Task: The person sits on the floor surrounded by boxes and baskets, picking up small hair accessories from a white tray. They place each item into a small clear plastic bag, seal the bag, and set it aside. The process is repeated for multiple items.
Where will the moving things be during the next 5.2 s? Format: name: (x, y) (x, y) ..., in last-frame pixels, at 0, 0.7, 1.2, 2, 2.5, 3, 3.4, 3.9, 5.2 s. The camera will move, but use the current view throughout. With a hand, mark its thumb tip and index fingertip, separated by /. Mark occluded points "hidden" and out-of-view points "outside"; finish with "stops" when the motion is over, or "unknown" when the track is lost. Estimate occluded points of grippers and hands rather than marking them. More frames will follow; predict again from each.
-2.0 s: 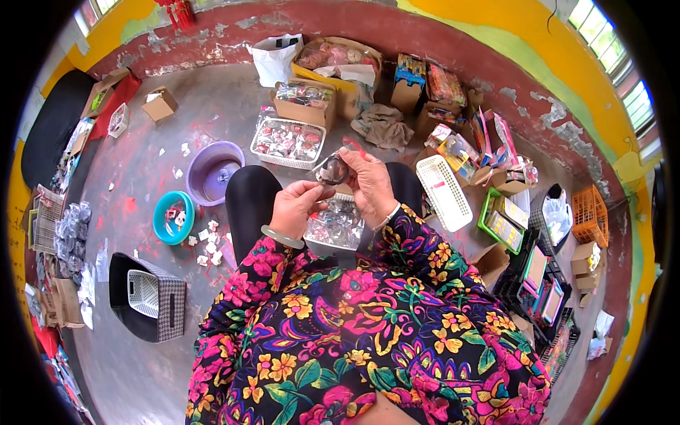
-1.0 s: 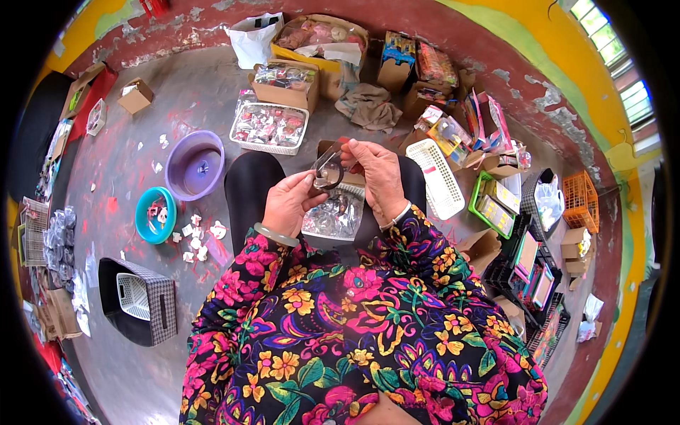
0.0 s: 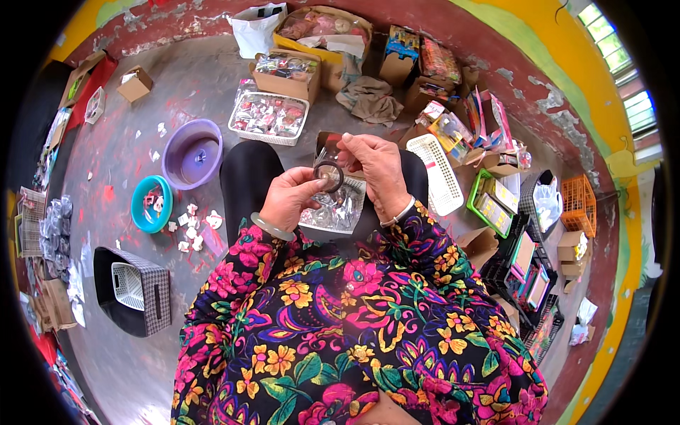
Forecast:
dark ring-shaped hair tie: (327, 176) (327, 182) (323, 180) (323, 173) (324, 175) (318, 179) (325, 188) (329, 194) hidden
small clear plastic bag: (328, 168) (328, 174) (323, 166) (318, 159) (320, 163) (318, 167) (325, 180) (328, 185) hidden
red adhesive backing strip: (335, 141) (326, 151) (319, 144) (309, 139) (311, 142) (312, 148) (321, 157) (328, 162) hidden
left hand: (321, 182)/(323, 173) (316, 162)/(326, 160) (306, 157)/(315, 154) (303, 158)/(312, 155) (303, 158)/(315, 159) (298, 160)/(310, 156) (309, 165)/(322, 163) (319, 168)/(330, 169) (328, 193)/(335, 180)
right hand: (350, 135)/(341, 145) (339, 145)/(333, 153) (334, 165)/(331, 163) (334, 160)/(333, 163) (337, 159)/(333, 160) (334, 167)/(329, 172) (342, 156)/(336, 154) (348, 158)/(340, 165) (332, 184)/(333, 180)

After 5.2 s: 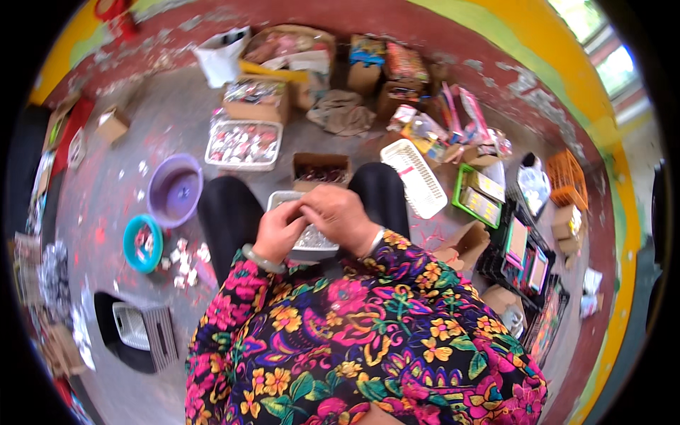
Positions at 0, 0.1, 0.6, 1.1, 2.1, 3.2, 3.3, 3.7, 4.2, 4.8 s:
red adhesive backing strip: hidden hidden hidden hidden hidden hidden (307, 202) (325, 187) (436, 225) hidden
left hand: (305, 218)/(310, 203) (307, 214)/(311, 203) (298, 215)/(304, 212) (304, 218)/(309, 210) (304, 217)/(308, 210) (301, 211)/(305, 204) (300, 209)/(307, 204) (287, 203)/(298, 201) (280, 205)/(290, 203) unknown
right hand: (307, 209)/(307, 205) (308, 209)/(311, 207) (304, 211)/(307, 209) (305, 212)/(310, 209) (308, 211)/(308, 206) (308, 203)/(307, 202) (310, 199)/(309, 200) (336, 178)/(332, 176) (446, 220)/(443, 220) (430, 278)/(429, 274)

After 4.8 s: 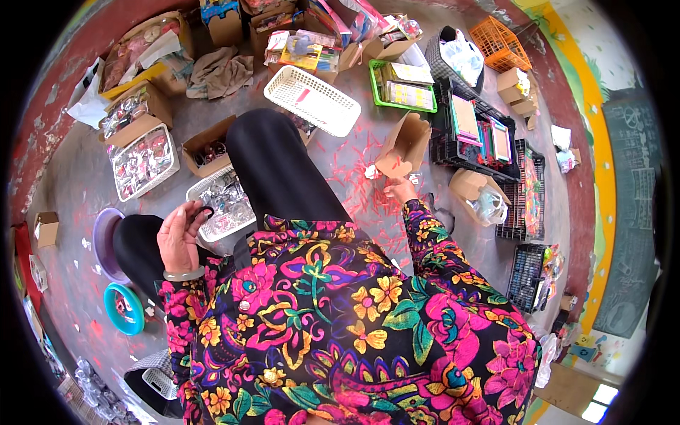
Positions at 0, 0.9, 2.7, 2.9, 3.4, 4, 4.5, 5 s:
dark ring-shaped hair tie: (199, 213) (203, 214) (188, 225) (194, 228) (200, 228) (199, 229) (197, 228) (185, 228)
small clear plastic bag: (201, 212) (204, 214) (189, 218) (196, 222) (202, 222) (200, 223) (200, 222) (188, 222)
right hand: (387, 185)/(386, 182) (383, 174)/(380, 176) (198, 200)/(196, 195) (201, 199)/(200, 199) (208, 197)/(204, 197) (218, 193)/(203, 199) (214, 196)/(202, 201) (196, 195)/(190, 190)

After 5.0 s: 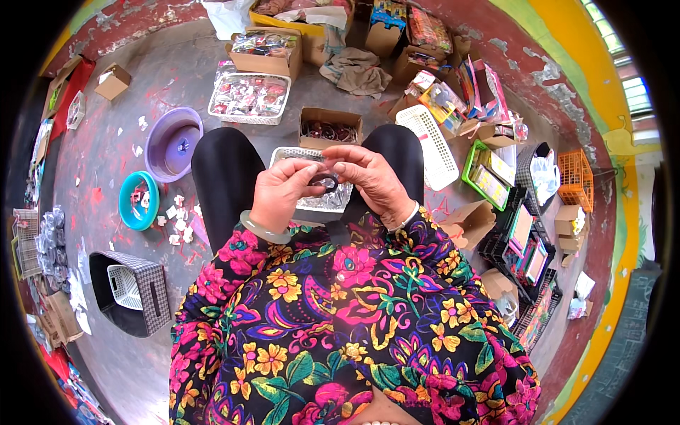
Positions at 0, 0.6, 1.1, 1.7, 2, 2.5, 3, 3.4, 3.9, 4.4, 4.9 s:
dark ring-shaped hair tie: (323, 184) (327, 193) (313, 186) (321, 191) (326, 194) (321, 180) (322, 180) (285, 190) stops
small clear plastic bag: (323, 181) (327, 189) (314, 184) (329, 186) (326, 192) (321, 176) (322, 181) (287, 190) stops
left hand: (311, 166)/(320, 165) (311, 169)/(323, 172) (295, 163)/(308, 166) (317, 186)/(321, 154) (322, 193)/(325, 184) (299, 172)/(307, 162) (234, 119)/(239, 116) (248, 122)/(252, 119) (257, 126)/(260, 124) (257, 119)/(256, 130) (278, 128)/(271, 139)
right hand: (338, 165)/(327, 155) (342, 169)/(337, 171) (363, 150)/(359, 145) (339, 180)/(339, 175) (339, 188)/(339, 183) (338, 163)/(342, 159) (317, 166)/(317, 168) (303, 180)/(302, 176) (323, 169)/(325, 171) (437, 100)/(436, 105) (433, 163)/(438, 163)

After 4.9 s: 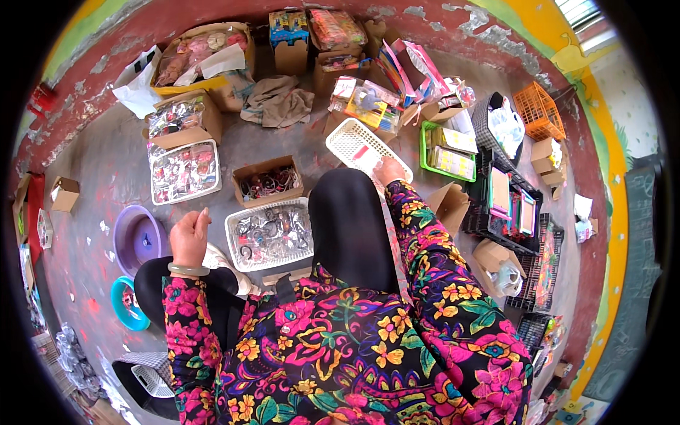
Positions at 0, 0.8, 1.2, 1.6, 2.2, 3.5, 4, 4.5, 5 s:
stack of clear bags with red strips: (368, 158) (367, 127) (245, 235) (233, 230) (229, 229) (229, 232) (234, 233) (233, 231) (212, 223)
left hand: (205, 211)/(205, 221) (219, 207)/(215, 215) (264, 251)/(255, 224) (243, 231)/(249, 219) (232, 224)/(243, 213) (232, 225)/(246, 212) (238, 226)/(244, 217) (233, 221)/(238, 213) (207, 216)/(214, 206)
right hand: (378, 167)/(383, 163) (383, 134)/(381, 126) (252, 236)/(238, 234) (232, 206)/(237, 194) (229, 206)/(232, 200) (233, 212)/(228, 212) (238, 214)/(239, 213) (236, 210)/(242, 209) (236, 221)/(248, 223)

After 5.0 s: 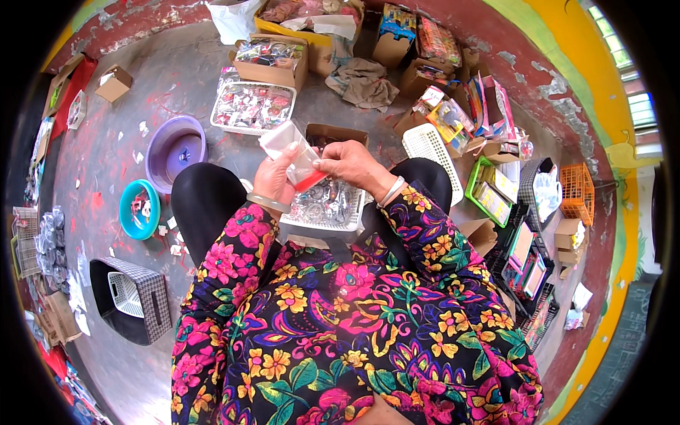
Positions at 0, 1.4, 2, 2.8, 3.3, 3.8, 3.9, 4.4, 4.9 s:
stack of clear bags with red strips: (292, 155) (287, 147) (290, 146) (283, 151) (274, 145) (341, 111) (403, 95) (434, 188) (446, 184)
small clear plastic bag: hidden hidden hidden (299, 164) (327, 184) (370, 156) (413, 141) (440, 150) (458, 156)
left hand: (294, 145)/(302, 140) (289, 140)/(297, 133) (298, 142)/(307, 137) (280, 141)/(292, 134) (260, 133)/(272, 126) (277, 132)/(304, 131) (277, 131)/(301, 134) (283, 146)/(296, 149) (288, 148)/(298, 150)
right hand: (316, 165)/(326, 172) (319, 160)/(316, 167) (317, 155)/(312, 157) (313, 159)/(304, 153) (332, 151)/(332, 155) (372, 128)/(366, 132) (428, 116)/(423, 118) (438, 176)/(443, 183) (464, 149)/(456, 153)

